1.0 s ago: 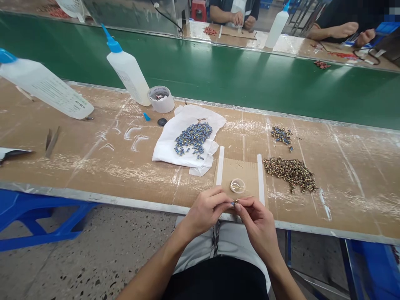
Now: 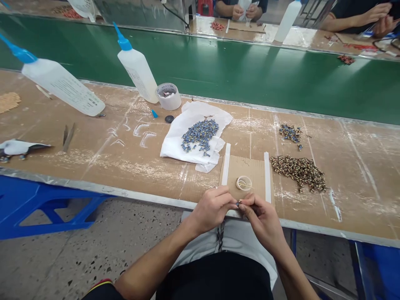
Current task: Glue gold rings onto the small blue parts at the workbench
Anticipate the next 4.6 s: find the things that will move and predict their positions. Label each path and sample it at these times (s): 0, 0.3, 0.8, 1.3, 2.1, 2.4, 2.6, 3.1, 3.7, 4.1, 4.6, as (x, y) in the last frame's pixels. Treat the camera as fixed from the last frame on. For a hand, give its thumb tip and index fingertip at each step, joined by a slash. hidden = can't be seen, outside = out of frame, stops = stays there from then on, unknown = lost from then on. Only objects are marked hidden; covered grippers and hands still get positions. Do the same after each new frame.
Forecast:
left hand: (236, 203)/(235, 208) (237, 201)/(240, 202) (238, 202)/(238, 209) (239, 202)/(238, 208) (238, 201)/(239, 207) (240, 201)/(238, 207) (239, 202)/(237, 210) stops
right hand: (241, 205)/(243, 211) (246, 203)/(245, 203) (246, 205)/(243, 204) (245, 203)/(242, 205) (246, 203)/(241, 203) (247, 202)/(243, 205) stops

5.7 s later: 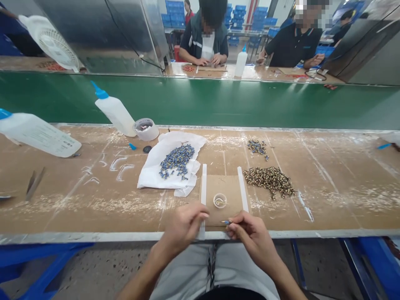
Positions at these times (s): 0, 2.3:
left hand: (205, 211)/(206, 216) (187, 209)/(190, 203)
right hand: (234, 221)/(232, 226) (276, 210)/(276, 204)

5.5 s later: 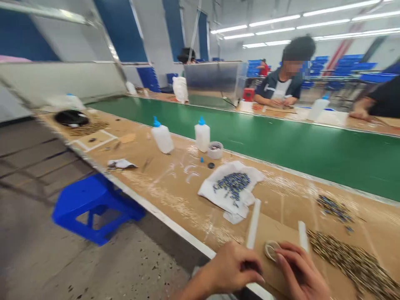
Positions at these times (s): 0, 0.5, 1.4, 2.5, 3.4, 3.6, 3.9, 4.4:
small gold ring: hidden hidden hidden hidden (285, 276) (274, 269) (272, 266) (266, 269)
thin wooden glue stick: hidden (290, 254) (276, 267) hidden hidden hidden hidden hidden
left hand: (264, 288)/(264, 282) (265, 271)/(264, 272) (266, 273)/(264, 272) (262, 266)/(262, 268) (264, 267)/(265, 269) (263, 267)/(266, 271) (264, 266)/(264, 270) (260, 263)/(260, 274)
right hand: (279, 266)/(276, 258) (302, 261)/(296, 257) (284, 272)/(280, 268) (356, 289)/(355, 282) (291, 287)/(290, 283) (277, 277)/(274, 274) (274, 276)/(272, 276) (270, 278)/(269, 283)

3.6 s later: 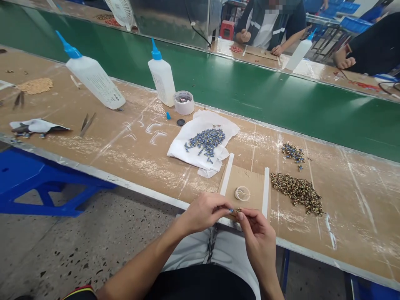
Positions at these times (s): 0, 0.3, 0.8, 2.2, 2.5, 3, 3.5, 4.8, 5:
small blue part: (232, 212) (233, 211) (229, 214) (242, 233) (242, 233) (236, 241) (233, 245) (284, 216) hidden
small gold ring: (238, 211) (237, 209) (232, 213) (247, 234) (245, 233) (238, 241) (235, 245) (287, 217) hidden
left hand: (230, 212)/(232, 214) (231, 211)/(230, 214) (227, 210)/(226, 217) (243, 236)/(242, 242) (237, 234)/(238, 240) (228, 238)/(228, 247) (217, 243)/(222, 251) (206, 183)/(209, 184) (201, 158)/(204, 153)
right hand: (240, 216)/(238, 214) (238, 216)/(236, 216) (235, 218)/(234, 222) (249, 235)/(247, 237) (247, 238)/(245, 239) (242, 244)/(245, 258) (237, 244)/(242, 258) (288, 222)/(287, 223) (310, 182)/(309, 185)

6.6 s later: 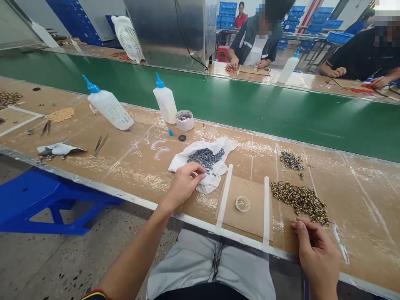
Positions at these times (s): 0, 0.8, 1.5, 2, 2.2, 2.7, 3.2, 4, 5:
small blue part: (207, 172) (229, 217) (232, 216) (235, 218) stops
thin wooden glue stick: hidden (250, 214) (247, 202) (255, 215) (251, 218) (248, 219) (247, 219) hidden hidden
left hand: (205, 174)/(206, 175) (228, 218)/(231, 220) (230, 214)/(235, 216) (236, 222)/(237, 221) (240, 224)/(240, 225) (239, 223)/(239, 226) (239, 223)/(240, 224) (235, 218)/(235, 220) (235, 220)/(236, 224)
right hand: (298, 224)/(298, 222) (253, 215)/(252, 209) (251, 199)/(246, 203) (266, 214)/(263, 214) (261, 218)/(258, 217) (256, 219)/(254, 218) (255, 221)/(252, 219) (291, 216)/(291, 208) (247, 225)/(246, 223)

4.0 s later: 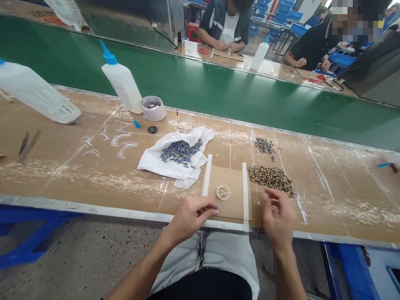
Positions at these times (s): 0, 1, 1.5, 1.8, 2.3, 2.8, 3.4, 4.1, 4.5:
small blue part: (217, 210) (218, 212) (220, 213) (219, 215) (215, 216) (218, 221) (220, 217) (220, 221) (220, 222)
small gold ring: hidden (225, 210) (223, 211) (222, 213) (217, 214) (221, 220) stops
left hand: (216, 211)/(217, 212) (216, 213)/(218, 216) (217, 212)/(218, 216) (215, 212)/(214, 220) (212, 214)/(210, 223) (217, 220)/(216, 225) (218, 218)/(218, 224) (215, 220)/(213, 227) (211, 222)/(212, 227)
right hand: (266, 198)/(266, 191) (228, 215)/(227, 214) (225, 217)/(223, 216) (222, 217)/(222, 221) (218, 216)/(221, 226) (225, 225)/(220, 219) (225, 220)/(222, 221) (224, 221)/(225, 229) (225, 221)/(228, 230)

